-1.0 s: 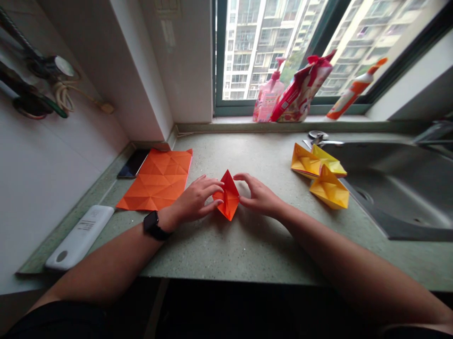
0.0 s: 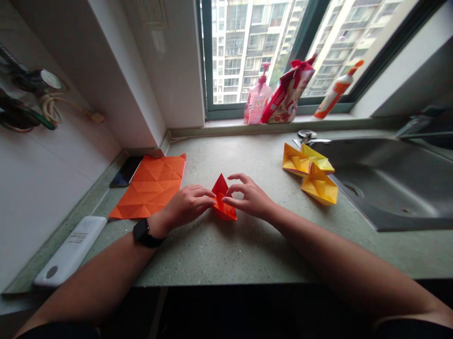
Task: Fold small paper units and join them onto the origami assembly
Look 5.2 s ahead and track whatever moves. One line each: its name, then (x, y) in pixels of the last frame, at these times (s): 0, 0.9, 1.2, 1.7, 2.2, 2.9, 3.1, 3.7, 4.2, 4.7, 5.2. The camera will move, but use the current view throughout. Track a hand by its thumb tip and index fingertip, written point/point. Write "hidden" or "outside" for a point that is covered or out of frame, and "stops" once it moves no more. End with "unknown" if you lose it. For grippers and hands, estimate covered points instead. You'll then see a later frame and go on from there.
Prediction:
orange folded origami boat: (224, 201) (336, 145) (395, 165) (379, 178) (358, 176) (335, 182) (337, 182) (344, 187) stops
left hand: (213, 205)/(216, 207) (237, 215)/(251, 218) (291, 214)/(299, 214) (318, 204)/(325, 201) (320, 199)/(328, 199) (323, 202)/(330, 201) (323, 203)/(329, 200) (321, 201)/(323, 202) (321, 199)/(326, 201) (318, 199)/(325, 201) (322, 199)/(330, 204)
right hand: (222, 201)/(225, 200) (357, 140)/(342, 148) (422, 162)/(399, 166) (393, 177)/(371, 177) (369, 173)/(365, 179) (342, 182)/(343, 185) (346, 184)/(346, 186) (349, 186)/(351, 189) (344, 185)/(347, 187) stops

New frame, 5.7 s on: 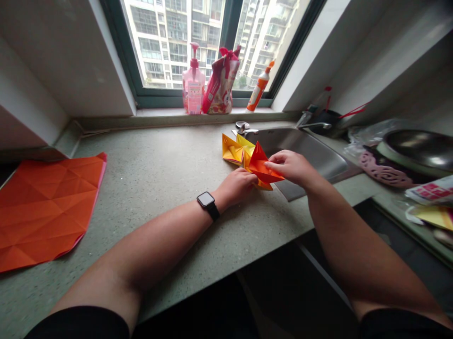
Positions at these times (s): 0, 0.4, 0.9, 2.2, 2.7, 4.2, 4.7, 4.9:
orange folded origami boat: (263, 167) (264, 169) (259, 168) (251, 169) (251, 171) stops
creased orange paper sheet: (51, 207) (51, 207) (51, 207) (51, 207) (51, 207) (41, 211) (18, 198) (17, 186)
left hand: (253, 184)/(256, 191) (251, 184)/(255, 190) (251, 182)/(257, 184) (243, 181)/(245, 178) (240, 186)/(240, 187) (47, 218)/(53, 205) (30, 201)/(27, 198) (33, 179)/(38, 174)
right hand: (265, 166)/(267, 169) (263, 167)/(267, 171) (262, 168)/(265, 173) (250, 173)/(253, 176) (250, 174)/(253, 176) (168, 185)/(162, 187) (170, 183)/(163, 185) (171, 177)/(166, 177)

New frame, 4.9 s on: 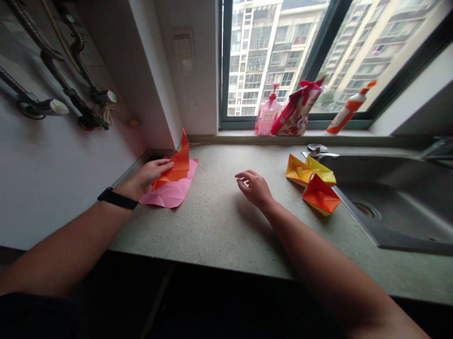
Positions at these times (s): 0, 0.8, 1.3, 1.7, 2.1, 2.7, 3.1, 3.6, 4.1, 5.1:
creased orange paper sheet: (175, 165) (227, 192) (228, 194) (230, 194) (230, 193) (224, 188) (225, 185) (225, 197) (227, 198) (227, 194)
left hand: (177, 164)/(176, 162) (231, 223)/(234, 201) (224, 212)/(226, 194) (222, 232)/(231, 208) (225, 219)/(227, 218) (206, 193)/(218, 188) (217, 192)/(222, 184) (228, 207)/(227, 199) (231, 210)/(227, 192) (219, 203)/(223, 187)
right hand: (239, 180)/(234, 180) (234, 193)/(232, 193) (237, 194)/(232, 189) (239, 195)/(234, 189) (240, 195)/(235, 189) (238, 192)/(232, 195) (254, 179)/(236, 186) (228, 201)/(225, 188) (235, 204)/(232, 187) (240, 201)/(238, 191)

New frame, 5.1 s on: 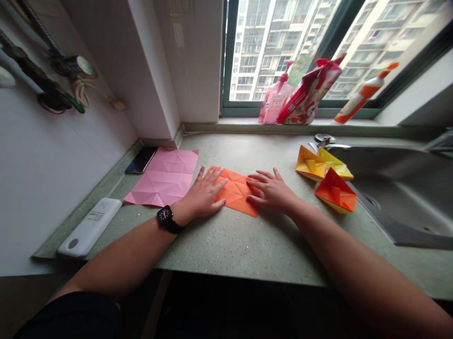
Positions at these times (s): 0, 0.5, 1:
creased orange paper sheet: (234, 190) (234, 184) (233, 177)
left hand: (224, 201)/(228, 182) (236, 219)/(235, 200) (224, 196)/(227, 198)
right hand: (247, 198)/(244, 186) (252, 194)/(251, 195) (250, 202)/(243, 190)

